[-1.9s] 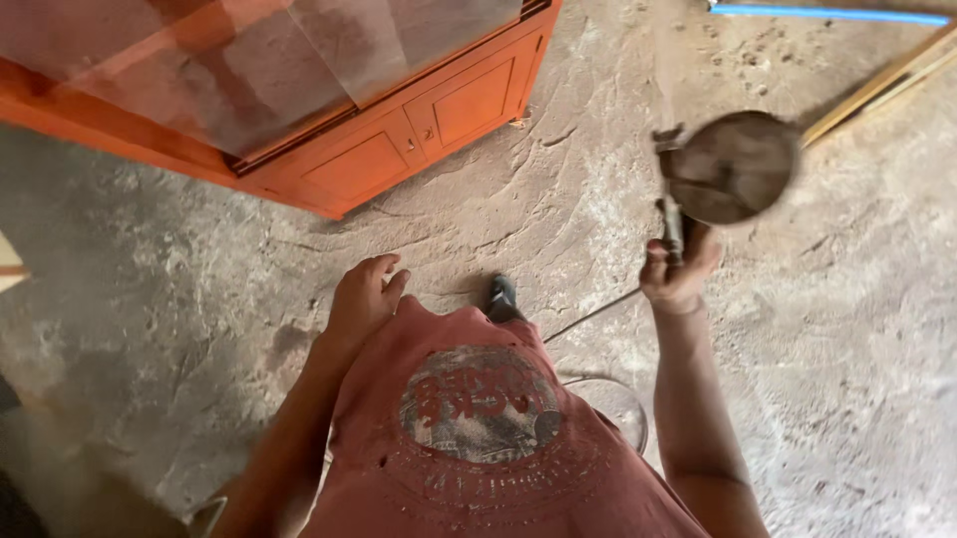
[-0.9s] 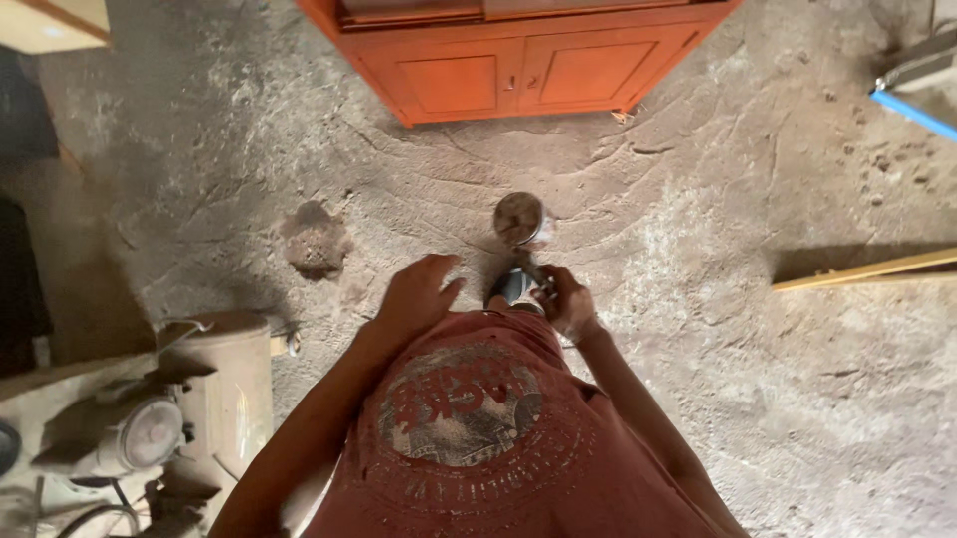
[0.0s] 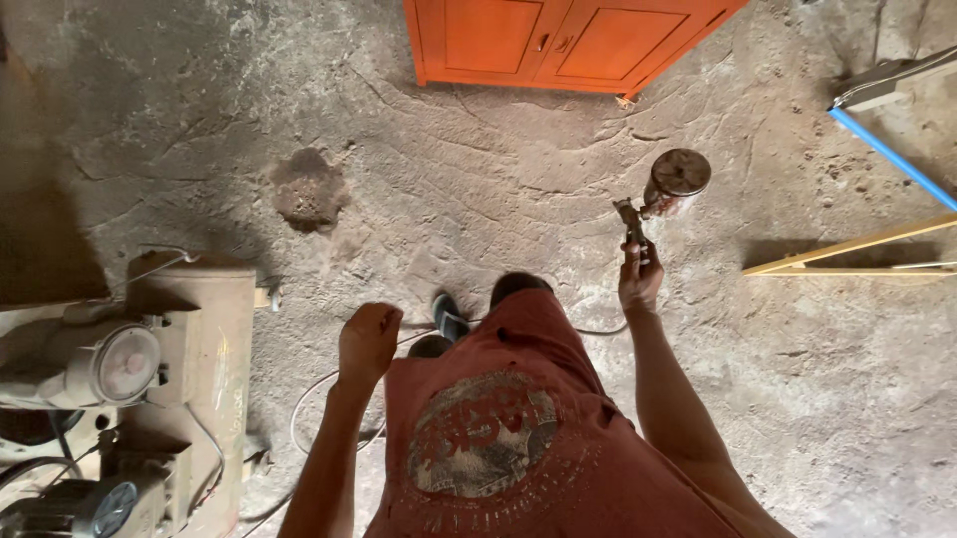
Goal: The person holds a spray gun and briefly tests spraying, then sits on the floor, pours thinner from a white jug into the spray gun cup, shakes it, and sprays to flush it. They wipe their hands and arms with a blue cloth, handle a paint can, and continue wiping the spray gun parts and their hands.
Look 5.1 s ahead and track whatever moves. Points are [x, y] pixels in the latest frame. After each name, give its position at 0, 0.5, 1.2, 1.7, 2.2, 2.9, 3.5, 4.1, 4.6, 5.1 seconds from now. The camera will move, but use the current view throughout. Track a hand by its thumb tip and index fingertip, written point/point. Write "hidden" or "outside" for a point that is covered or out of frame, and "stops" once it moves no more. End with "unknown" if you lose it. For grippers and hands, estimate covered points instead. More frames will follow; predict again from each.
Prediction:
metal spray gun with paint cup: [646, 212] [657, 193] [696, 169] [664, 205] [575, 176] [483, 167] [473, 193] [551, 212] [587, 214] [507, 248]
round spray gun cup lid: [680, 172] [675, 159] [681, 148] [648, 185] [565, 148] [477, 136] [473, 165] [585, 183] [604, 178] [485, 223]
left hand: [402, 312]/[397, 311] [507, 309]/[500, 303] [687, 253]/[677, 247] [648, 264]/[637, 257] [555, 261]/[547, 256] [385, 249]/[382, 244] [379, 229]/[379, 223] [396, 219]/[396, 213] [486, 236]/[485, 221] [534, 310]/[541, 280]
right hand: [631, 238]/[625, 235] [649, 220]/[648, 205] [691, 177]/[686, 162] [658, 215]/[659, 201] [568, 205]/[584, 179] [465, 189]/[489, 183] [456, 216]/[482, 207] [534, 231]/[550, 227] [574, 253]/[586, 237] [520, 296]/[516, 275]

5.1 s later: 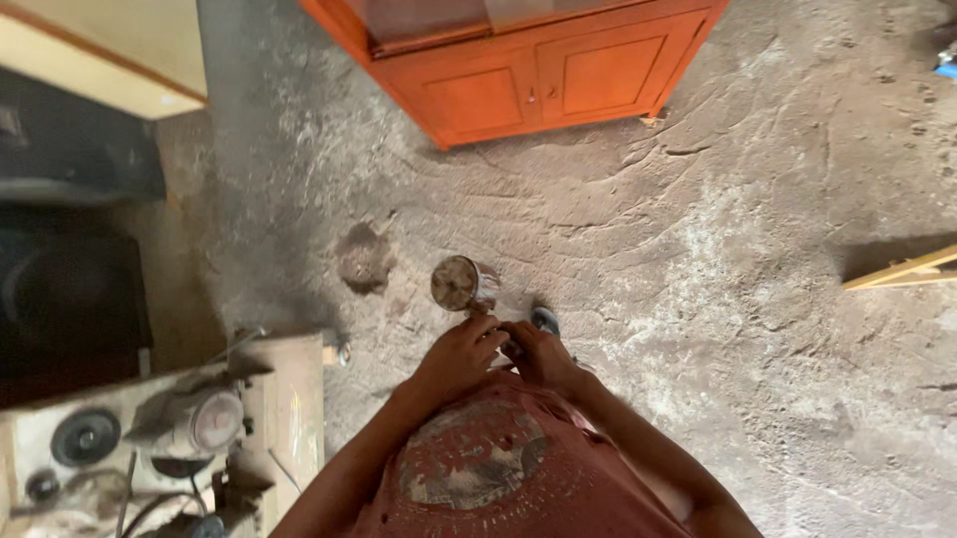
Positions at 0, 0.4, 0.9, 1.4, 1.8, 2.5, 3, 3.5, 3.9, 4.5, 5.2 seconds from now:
metal spray gun with paint cup: [478, 302] [413, 324] [463, 276] [492, 218] [503, 201] [569, 195] [573, 179] [642, 193] [634, 177] [727, 130] [511, 180]
round spray gun cup lid: [455, 282] [383, 307] [472, 240] [517, 187] [487, 178] [568, 170] [556, 163] [658, 173] [620, 156] [770, 81] [499, 134]
long air hose: [499, 341] [499, 341] [499, 341] [435, 363] [435, 387] [450, 394] [456, 376] [461, 365] [472, 352] [427, 370] [505, 470]
left hand: [502, 361]/[506, 332] [451, 373]/[455, 344] [437, 343]/[423, 318] [572, 326]/[571, 320] [496, 373]/[493, 368] [524, 381]/[516, 382] [529, 372]/[521, 367] [531, 364]/[523, 360] [542, 358]/[535, 349] [486, 368]/[476, 357] [496, 481]/[485, 485]
right hand: [506, 345]/[499, 325] [459, 359]/[447, 335] [469, 320]/[472, 297] [497, 271]/[498, 262] [503, 222]/[509, 198] [555, 216]/[568, 188] [580, 209]/[591, 192] [625, 214]/[643, 189] [636, 204]/[649, 194] [701, 167]/[705, 171] [518, 230]/[525, 229]

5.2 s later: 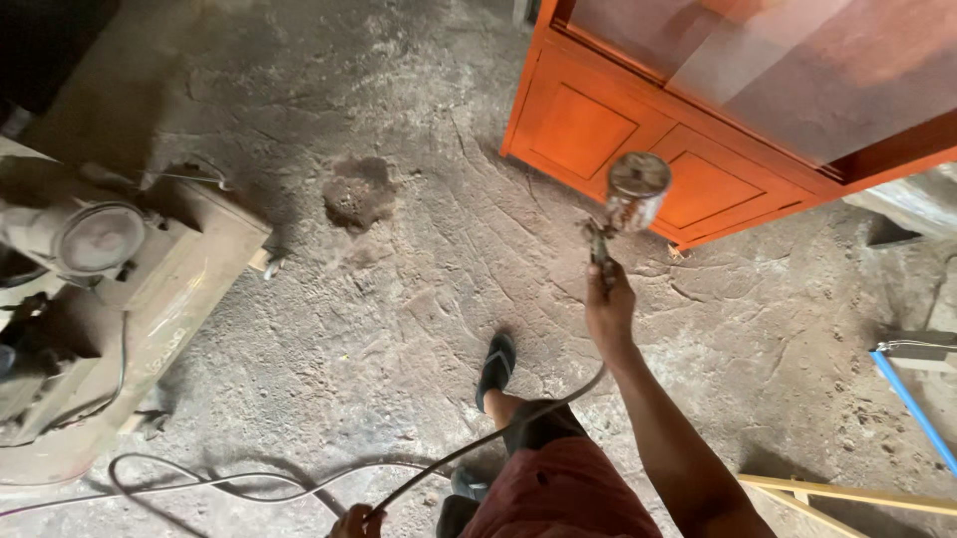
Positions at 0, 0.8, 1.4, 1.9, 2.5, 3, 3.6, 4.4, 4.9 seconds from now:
metal spray gun with paint cup: [616, 220] [691, 146] [837, 223] [620, 79] [446, 254] outside outside outside outside
round spray gun cup lid: [639, 175] [724, 94] [896, 191] [640, 26] [425, 212] outside outside outside outside
long air hose: [404, 487] [415, 393] [435, 369] [409, 392] outside outside outside outside [310, 488]
left hand: [389, 494]/[372, 492] [401, 407]/[390, 404] [425, 376]/[414, 373] [398, 409]/[384, 407] outside outside outside outside outside
right hand: [593, 267]/[591, 270] [659, 173]/[659, 188] [785, 209]/[773, 234] [591, 100]/[596, 125] [472, 300]/[472, 290] outside outside outside outside

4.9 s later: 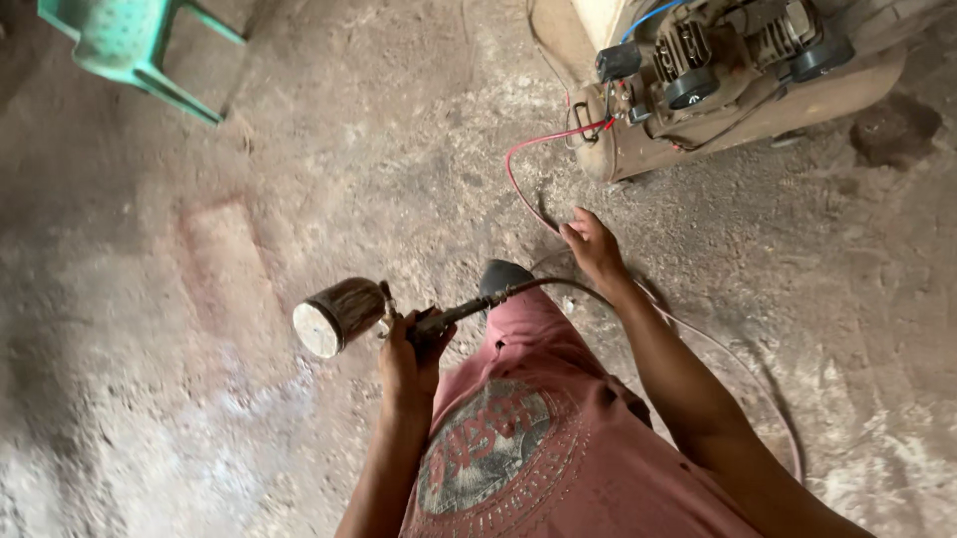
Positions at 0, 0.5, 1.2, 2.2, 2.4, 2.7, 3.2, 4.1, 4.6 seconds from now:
metal spray gun with paint cup: [384, 315] [353, 199] [328, 78] outside outside [432, 8] [456, 32] [492, 10] [449, 14]
round spray gun cup lid: [316, 330] [286, 186] [264, 39] outside outside outside outside outside outside
long air hose: [680, 321] [680, 321] [680, 321] [632, 266] [637, 274] [645, 283] [651, 291] [647, 296] [665, 302]
left hand: [407, 316]/[420, 310] [371, 211]/[384, 212] [344, 95]/[358, 103] outside [413, 5]/[416, 21] [419, 33]/[424, 47] [439, 57]/[446, 71] [472, 39]/[476, 52] [435, 44]/[441, 56]
right hand: [562, 226]/[576, 207] [587, 136]/[584, 145] [579, 153]/[601, 147] [372, 88]/[386, 59] [375, 93]/[394, 79] [396, 118]/[407, 107] [420, 142]/[432, 138] [448, 146]/[464, 142] [494, 220]/[505, 216]

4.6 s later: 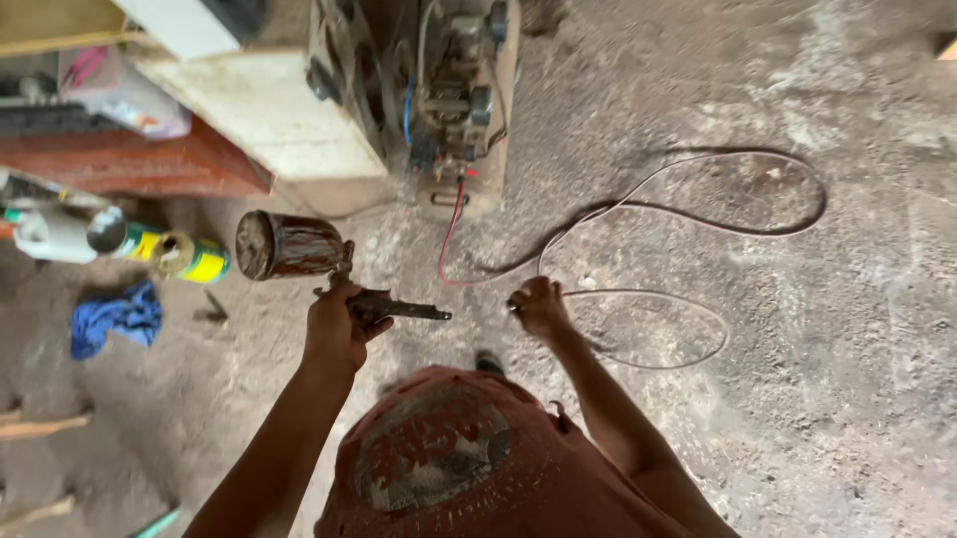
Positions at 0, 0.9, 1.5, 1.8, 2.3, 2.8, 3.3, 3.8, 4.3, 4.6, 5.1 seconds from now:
metal spray gun with paint cup: [336, 263] [248, 357] [72, 373] [64, 351] [148, 279] [219, 252] [239, 242] [247, 236] [231, 231] [214, 231] [202, 233]
round spray gun cup lid: [254, 245] [201, 346] [36, 338] outside [43, 262] [107, 266] [133, 294] [145, 298] [144, 306] [144, 311] [154, 311]
long air hose: [619, 203] [97, 270] stops
left hand: [353, 287]/[364, 287] [275, 359]/[289, 359] [78, 396]/[90, 390] outside [65, 268]/[18, 258] [122, 269]/[93, 264] [145, 296]/[122, 292] [156, 298]/[135, 298] [155, 305]/[135, 305] [155, 309]/[135, 309] [164, 310]/[146, 310]
right hand: [509, 310]/[509, 298] [365, 336]/[351, 314] [120, 395]/[108, 380] [89, 353]/[68, 344] [161, 280]/[149, 272] [233, 257]/[226, 253] [257, 251]/[248, 245] [262, 246]/[259, 241] [245, 241]/[245, 235] [226, 247]/[229, 243] [218, 247]/[218, 243]

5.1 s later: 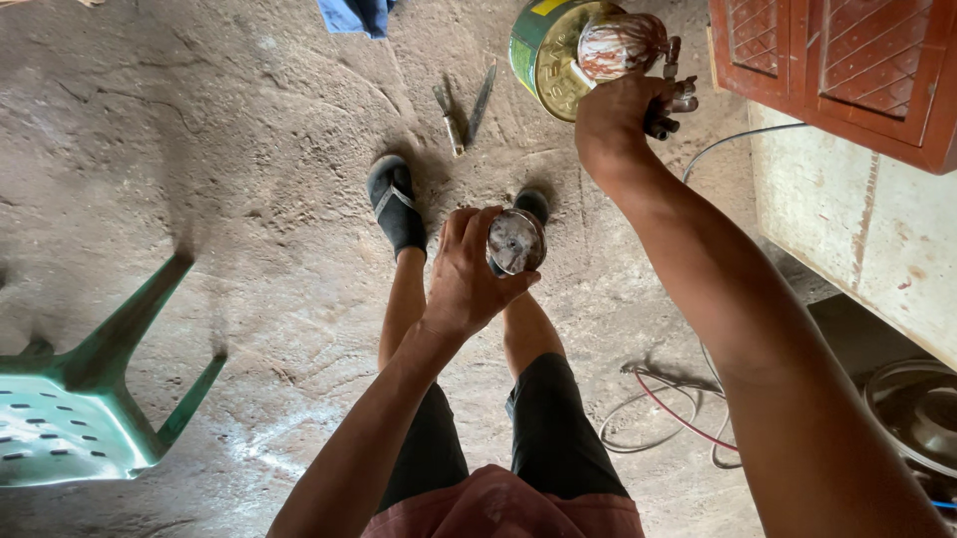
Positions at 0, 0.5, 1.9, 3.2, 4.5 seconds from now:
metal spray gun with paint cup: [652, 60] [649, 66] [538, 219] [379, 120] [434, 132]
round spray gun cup lid: [513, 242] [533, 234] [545, 167] [389, 166] [451, 167]
small round metal can cap: outside outside outside [471, 15] [605, 42]
left hand: [533, 280]/[499, 207] [548, 271]/[520, 199] [551, 253]/[491, 201] [389, 160]/[381, 138] [436, 169]/[432, 159]
right hand: [635, 134]/[643, 123] [633, 122]/[638, 122] [542, 240]/[549, 219] [467, 37]/outside outside

